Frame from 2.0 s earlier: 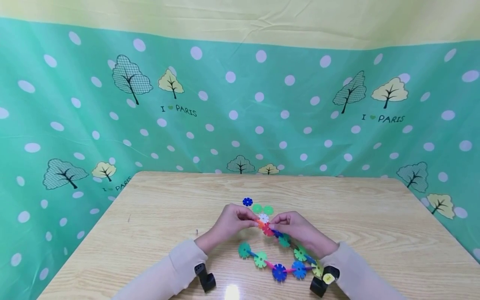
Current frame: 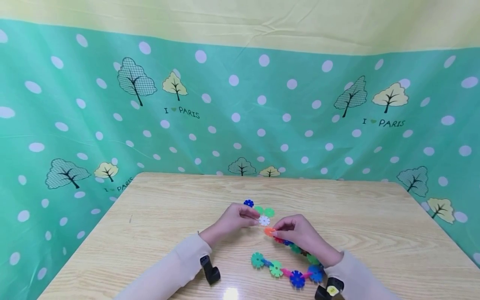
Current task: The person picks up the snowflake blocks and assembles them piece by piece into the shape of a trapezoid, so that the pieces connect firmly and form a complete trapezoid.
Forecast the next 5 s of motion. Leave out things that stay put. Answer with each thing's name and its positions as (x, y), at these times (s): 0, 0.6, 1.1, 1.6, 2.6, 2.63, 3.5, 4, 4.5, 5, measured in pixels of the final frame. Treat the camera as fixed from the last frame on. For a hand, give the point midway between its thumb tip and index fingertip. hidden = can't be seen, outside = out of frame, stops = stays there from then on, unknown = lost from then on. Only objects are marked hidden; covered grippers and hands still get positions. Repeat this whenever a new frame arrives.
white snowflake block: (265, 221) (265, 220) (263, 223) (253, 220) (257, 229) (257, 229) (259, 230) (258, 231) stops
left hand: (257, 221) (261, 221) (261, 224) (253, 227) (255, 229) (255, 229) (259, 230) (259, 231) (259, 228) (247, 216)

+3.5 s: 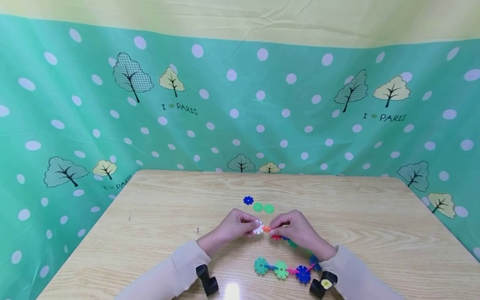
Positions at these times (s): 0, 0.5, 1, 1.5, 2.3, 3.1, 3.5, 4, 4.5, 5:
multicolored snowflake block chain: (316, 262) (315, 262) (316, 263) (319, 263) (320, 263) (318, 264) (319, 265) (321, 267) (326, 277) (293, 292)
orange snowflake block: (267, 229) (267, 229) (267, 229) (270, 231) (271, 229) (272, 226) (275, 222) (277, 223) (284, 226) (280, 228)
white snowflake block: (258, 227) (258, 228) (259, 227) (261, 231) (262, 227) (264, 221) (267, 217) (269, 217) (276, 220) (276, 219)
dark blue snowflake block: (248, 200) (248, 200) (248, 200) (248, 200) hidden (248, 201) (249, 201) (248, 203) (243, 205) (248, 216)
left hand: (258, 227) (258, 228) (258, 225) (246, 213) (251, 205) (246, 202) (246, 203) (248, 204) (242, 207) (245, 219)
right hand: (266, 233) (265, 233) (266, 233) (269, 236) (270, 233) (268, 221) (269, 220) (268, 217) (276, 220) (277, 221)

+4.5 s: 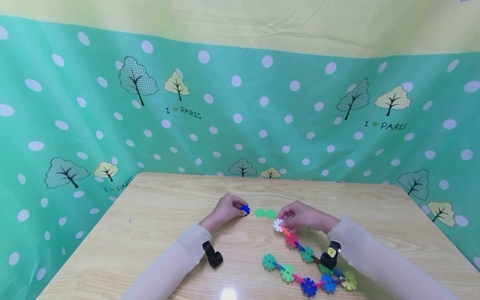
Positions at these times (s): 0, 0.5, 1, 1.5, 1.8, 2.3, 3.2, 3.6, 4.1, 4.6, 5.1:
multicolored snowflake block chain: (328, 283) (295, 299) (246, 295) (235, 292) stops
orange snowflake block: (286, 232) (281, 234) (271, 239) (267, 240) (266, 240) (267, 241) (274, 243) stops
white snowflake block: (278, 225) (278, 224) (274, 229) (271, 230) (271, 231) (271, 232) (277, 234) stops
dark blue snowflake block: (245, 209) (250, 221) (258, 228) (261, 231) (262, 232) (264, 233) (270, 235) stops
light green snowflake block: (259, 213) (259, 213) (259, 213) (259, 213) (259, 213) (259, 213) (259, 213) (259, 213) (261, 212) (258, 214) (250, 219)
left hand: (244, 211) (247, 223) (254, 231) (257, 235) (259, 237) (261, 239) (257, 220) (254, 210) (258, 212) (256, 215) (248, 220)
right hand: (278, 225) (279, 226) (276, 232) (274, 233) (273, 235) stops

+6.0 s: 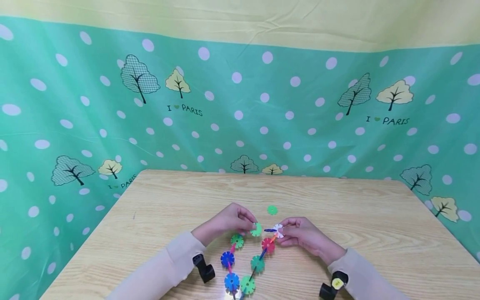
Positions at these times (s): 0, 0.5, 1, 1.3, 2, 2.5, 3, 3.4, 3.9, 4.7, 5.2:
orange snowflake block: (273, 238) (274, 238) (272, 239) (271, 240) (274, 243) (275, 245) (275, 246) stops
white snowflake block: (278, 230) (278, 230) (278, 232) (277, 234) (281, 239) (282, 241) stops
dark blue snowflake block: (270, 230) (271, 230) (270, 231) (270, 233) (273, 234) (274, 237) stops
light green snowflake block: (256, 229) (260, 230) (260, 230) (261, 232) (263, 232) (264, 235) stops
light green snowflake block: (272, 210) (272, 210) (272, 210) (272, 210) (272, 210) (272, 210) (272, 210) (272, 210) (273, 209) (266, 208) (258, 209)
left hand: (253, 228) (257, 229) (258, 228) (258, 230) (261, 230) (260, 229) (258, 210) (266, 208) (271, 211) (264, 210) (253, 210)
right hand: (277, 233) (277, 233) (275, 234) (275, 236) (268, 233) (268, 234) stops

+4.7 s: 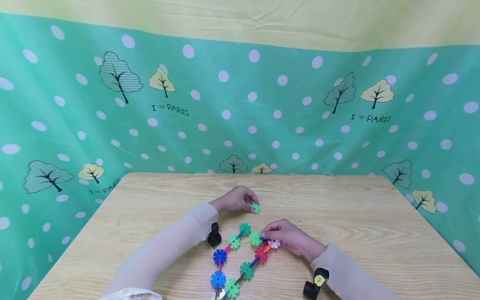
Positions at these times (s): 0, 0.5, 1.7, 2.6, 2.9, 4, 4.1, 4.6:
light green snowflake block: (256, 208) (248, 210) (248, 236) (252, 237) stops
left hand: (254, 210) (243, 210) (244, 240) (248, 239) (248, 240) (246, 236) (246, 236) (236, 226)
right hand: (259, 237) (257, 238) (262, 239) (262, 240) (263, 240) (250, 237) (249, 238) (255, 240)

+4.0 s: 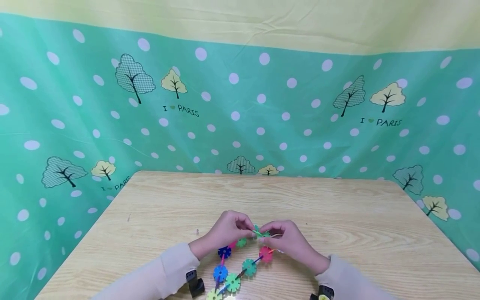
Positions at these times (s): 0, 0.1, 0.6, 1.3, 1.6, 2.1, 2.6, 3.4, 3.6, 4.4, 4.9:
multicolored snowflake block chain: (221, 272) (219, 271) (223, 270) (230, 266) (231, 265) (237, 272) (239, 276) (239, 276) (239, 276) (237, 274) (235, 271)
white snowflake block: (281, 251) (280, 252) (286, 252) (291, 247) (291, 246) (297, 245) stops
light green snowflake block: (265, 237) (265, 237) (268, 242) (273, 237) (273, 237) (278, 235) stops
light green snowflake block: (257, 233) (257, 233) (261, 234) (266, 229) (266, 229) (271, 228) stops
left hand: (253, 236) (253, 235) (243, 225) (253, 223) (257, 223) (255, 224) (255, 224) stops
right hand: (257, 237) (255, 238) (261, 240) (266, 234) (266, 233) (271, 232) stops

